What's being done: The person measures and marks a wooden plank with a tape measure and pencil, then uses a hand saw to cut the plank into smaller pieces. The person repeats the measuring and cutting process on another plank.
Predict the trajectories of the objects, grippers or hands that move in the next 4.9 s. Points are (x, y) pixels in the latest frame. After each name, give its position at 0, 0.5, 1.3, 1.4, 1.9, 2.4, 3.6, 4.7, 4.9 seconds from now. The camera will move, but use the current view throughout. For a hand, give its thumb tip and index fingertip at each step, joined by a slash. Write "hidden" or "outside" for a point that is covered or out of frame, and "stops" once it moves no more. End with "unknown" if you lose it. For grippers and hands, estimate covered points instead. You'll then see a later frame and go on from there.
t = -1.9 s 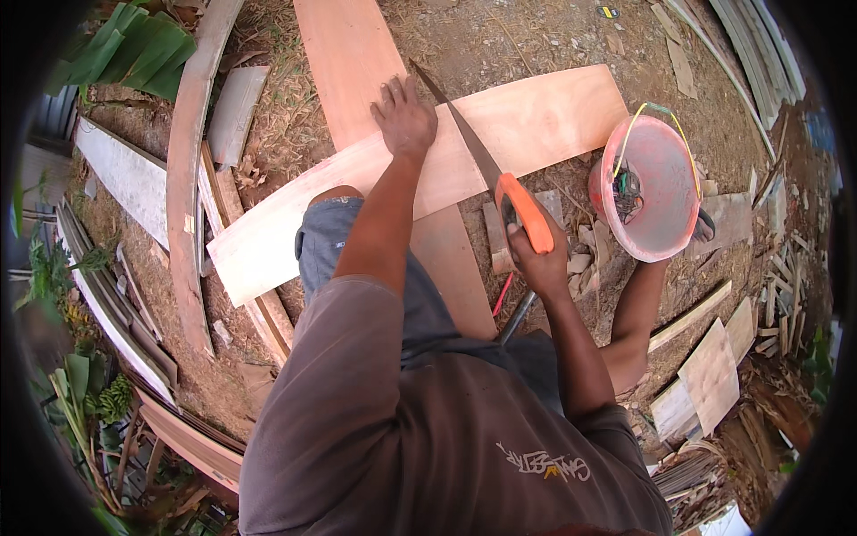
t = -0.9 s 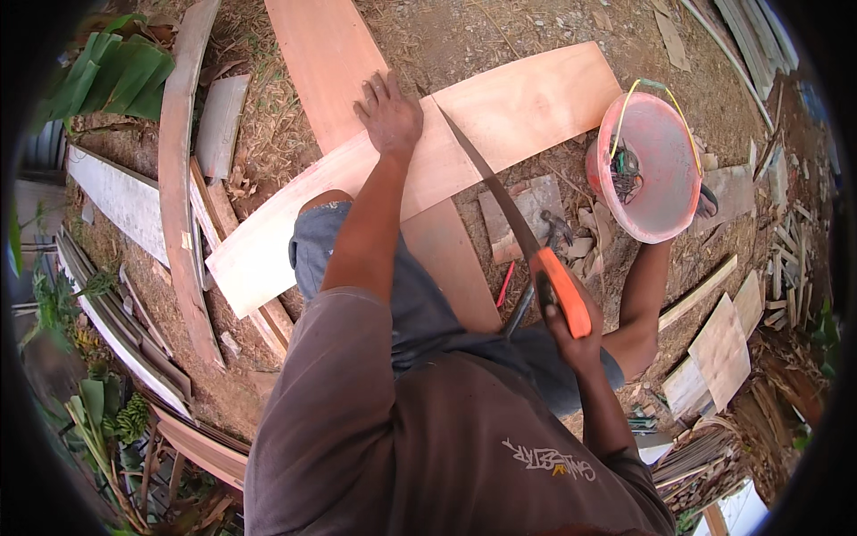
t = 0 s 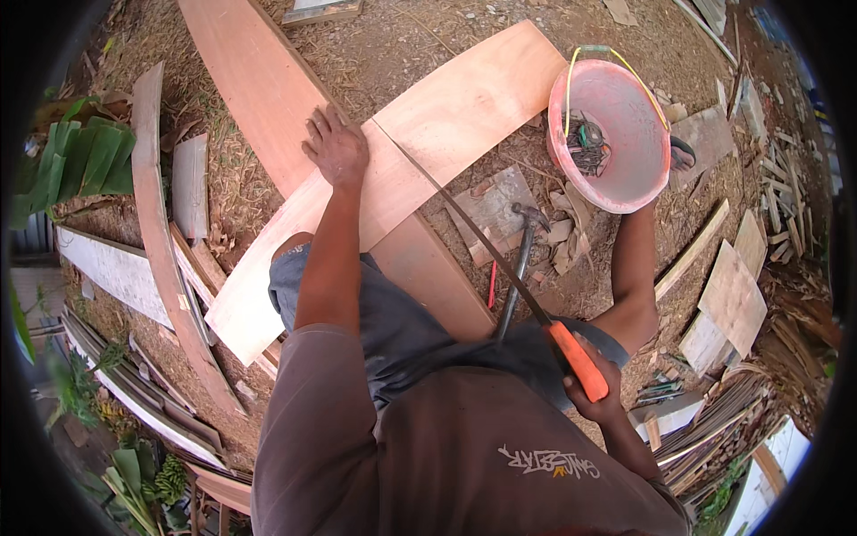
hand saw with orange handle: (538, 311) (530, 309) (499, 257) (444, 187) (437, 179) (455, 198) (453, 211) (468, 233) (552, 349)
long pale plywood plank: (308, 221) (333, 198) (337, 203) (335, 200) (340, 197) (335, 201) (332, 209) (351, 207) (354, 200)
right hand: (565, 382)/(574, 336) (547, 364)/(559, 312) (518, 315)/(518, 260) (473, 254)/(472, 202) (466, 245)/(464, 195) (477, 254)/(479, 200) (483, 276)/(485, 229) (490, 306)/(493, 250) (567, 414)/(581, 366)

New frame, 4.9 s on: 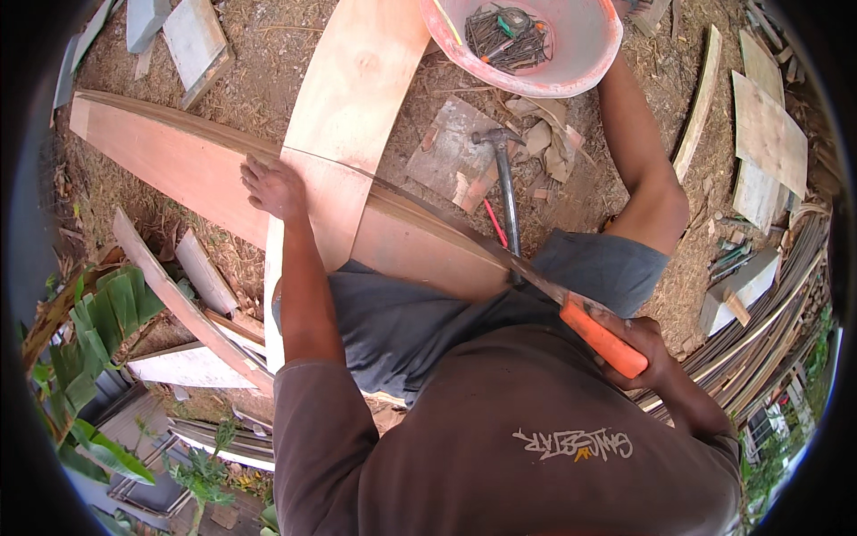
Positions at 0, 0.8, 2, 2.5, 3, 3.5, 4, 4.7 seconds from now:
hand saw with orange handle: (552, 292) (356, 182) (432, 224) (420, 221) (406, 210) (403, 205) (526, 202) (730, 157)
long pale plywood plank: (279, 247) (276, 246) (277, 249) (312, 228) stops
short plywood offcut: hidden hidden hidden (369, 69) (381, 65) (376, 49) (147, 106) (334, 407)
left hand: (274, 162)/(249, 157) (273, 162)/(249, 157) (273, 160)/(250, 156) (320, 76)/(291, 76) (330, 54)/(307, 79) (311, 36)/(293, 63) (115, 163)/(156, 156) (314, 417)/(325, 416)
right hand: (595, 359)/(588, 307) (414, 231)/(387, 181) (492, 285)/(464, 225) (469, 276)/(440, 214) (452, 269)/(430, 205) (444, 247)/(419, 199) (571, 260)/(568, 212) (722, 221)/(733, 201)

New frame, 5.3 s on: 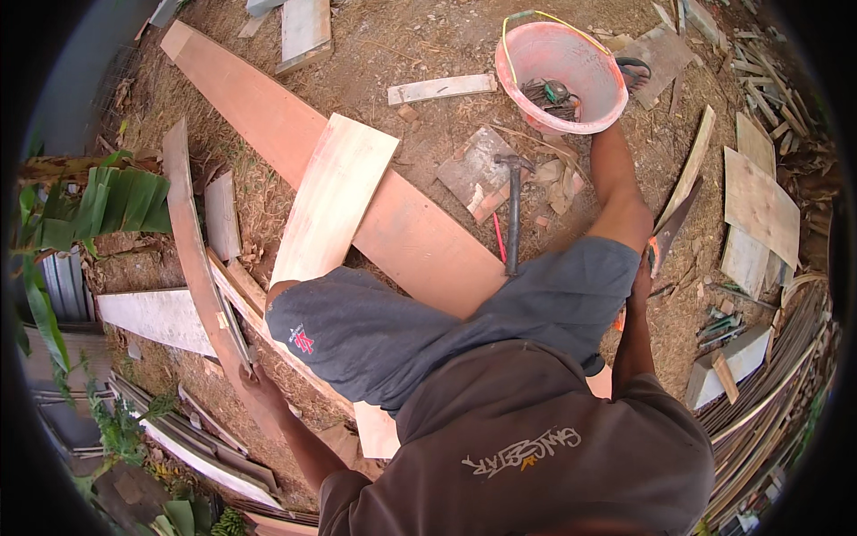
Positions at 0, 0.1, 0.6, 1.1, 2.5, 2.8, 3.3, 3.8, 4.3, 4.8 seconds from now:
long pale plywood plank: (329, 204) (329, 204) (324, 225) (331, 215) (386, 194) (387, 198) (355, 211) (355, 211) (330, 152) (359, 153)
short plywood offcut: (376, 431) (376, 431) (376, 431) (376, 431) (376, 431) (376, 431) (376, 431) (390, 418) (374, 448) (381, 422)
pink pencil: (499, 239) (499, 239) (499, 239) (510, 251) (579, 84) (565, 112) (565, 165) (566, 180) (557, 197) (570, 194)
left hand: (254, 364)/(240, 366) (224, 330)/(210, 327) (337, 239)/(344, 242) (329, 270)/(334, 264) (411, 215)/(380, 190) (420, 210)/(388, 186) (296, 342)/(281, 335) (362, 380)/(364, 382) (225, 241)/(220, 237) (405, 369)/(389, 363)
right hand: (635, 256)/(647, 240) (637, 257)/(649, 243) (489, 203)/(486, 195) (498, 217)/(500, 217) (567, 88)/(567, 88) (551, 114)/(539, 106) (547, 135)/(540, 132) (539, 161)/(534, 159) (532, 182)/(532, 183) (541, 155)/(544, 148)

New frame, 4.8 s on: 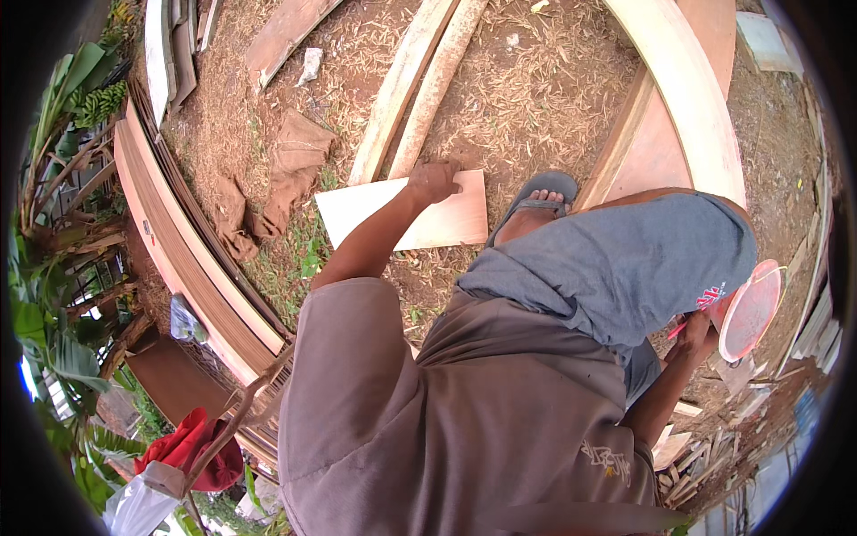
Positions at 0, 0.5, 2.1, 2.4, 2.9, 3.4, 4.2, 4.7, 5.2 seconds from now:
long pale plywood plank: (696, 107) (696, 107) (723, 126) (715, 121) (708, 124) (703, 129) (729, 180) (684, 141) (640, 148)
short plywood offcut: (412, 214) (362, 149) hidden hidden hidden hidden (418, 189) stops
pink pencil: (678, 328) (673, 305) (625, 407) (566, 367) hidden hidden (689, 249) (686, 242) (697, 244)
yellow and black tape measure: hidden hidden hidden hidden hidden hidden (707, 217) (701, 181) (684, 203)
left hand: (462, 193)/(455, 167) (329, 105)/(321, 81) (687, 140)/(705, 108) (688, 129)/(704, 98) (685, 94)/(692, 52) (676, 102)/(688, 60) (726, 228)/(712, 200) (717, 194)/(707, 177) (696, 217)/(690, 200)
right hand: (702, 297)/(704, 296) (681, 281)/(677, 271) (654, 394)/(660, 378) (591, 346)/(603, 349) (590, 358)/(593, 356) (597, 368)/(590, 360) (721, 225)/(712, 214) (704, 220)/(698, 226) (694, 228)/(687, 228)

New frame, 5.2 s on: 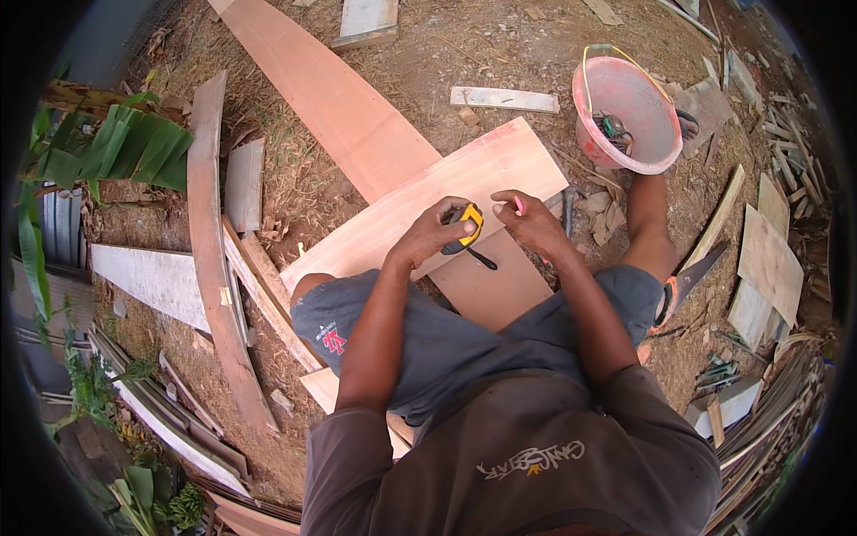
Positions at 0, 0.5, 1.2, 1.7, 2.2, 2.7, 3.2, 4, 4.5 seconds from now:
pink pencil: (520, 205) (562, 150) (559, 142) (558, 110) (454, 179) (441, 151) (421, 158) (499, 163) (489, 159)
yellow and black tape measure: (463, 226) (360, 239) (322, 259) (322, 273) (323, 269) (329, 267) (328, 270) (320, 277) (318, 276)
left hand: (474, 224)/(470, 209) (378, 230)/(375, 216) (328, 240)/(321, 238) (327, 255)/(320, 253) (323, 251)/(318, 248) (324, 250)/(321, 249) (323, 252)/(321, 250) (325, 256)/(321, 257) (322, 255)/(316, 257)
right hand: (499, 209)/(503, 213) (536, 126)/(540, 137) (528, 118)/(539, 128) (540, 110)/(552, 118) (433, 157)/(428, 139) (415, 158)/(402, 162) (402, 178)/(401, 175) (475, 165)/(472, 166) (466, 163)/(465, 163)

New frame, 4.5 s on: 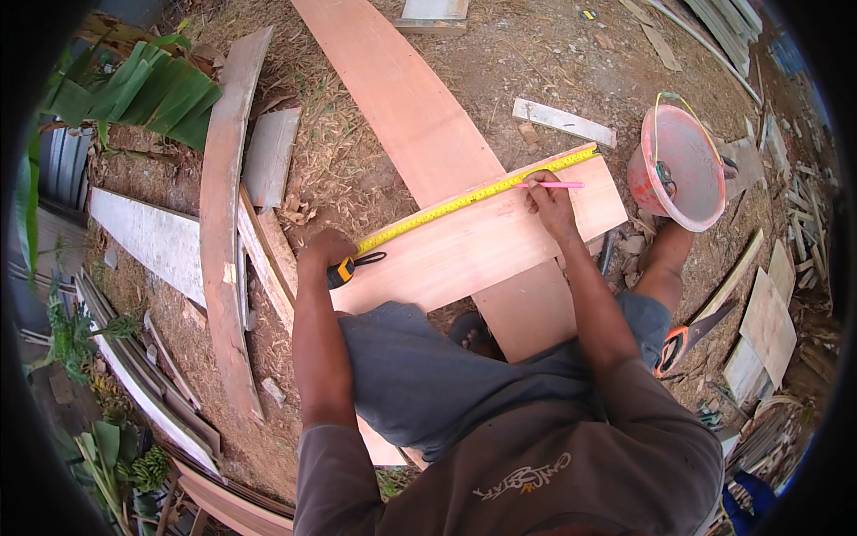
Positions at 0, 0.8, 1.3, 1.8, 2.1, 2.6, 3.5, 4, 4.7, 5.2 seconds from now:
pink pencil: (552, 185) (499, 169) (500, 167) (503, 164) (504, 164) (501, 164) (536, 161) (518, 151) (486, 167) (485, 169)
yellow and black tape measure: (340, 271) (308, 290) (297, 299) (298, 298) (299, 299) (295, 304) (289, 306) stops
left hand: (350, 249)/(341, 249) (320, 270)/(312, 264) (301, 280)/(290, 281) (302, 280)/(293, 281) (300, 280)/(295, 281) (305, 276)/(299, 288) (303, 277)/(292, 292) stops
right hand: (528, 183)/(525, 183) (477, 176)/(475, 177) (479, 175)/(476, 175) (481, 170)/(479, 172) (481, 169)/(480, 171) (479, 171)/(478, 172) (510, 166)/(508, 163) (495, 167)/(492, 166) (472, 186)/(472, 185) (471, 189)/(471, 188)

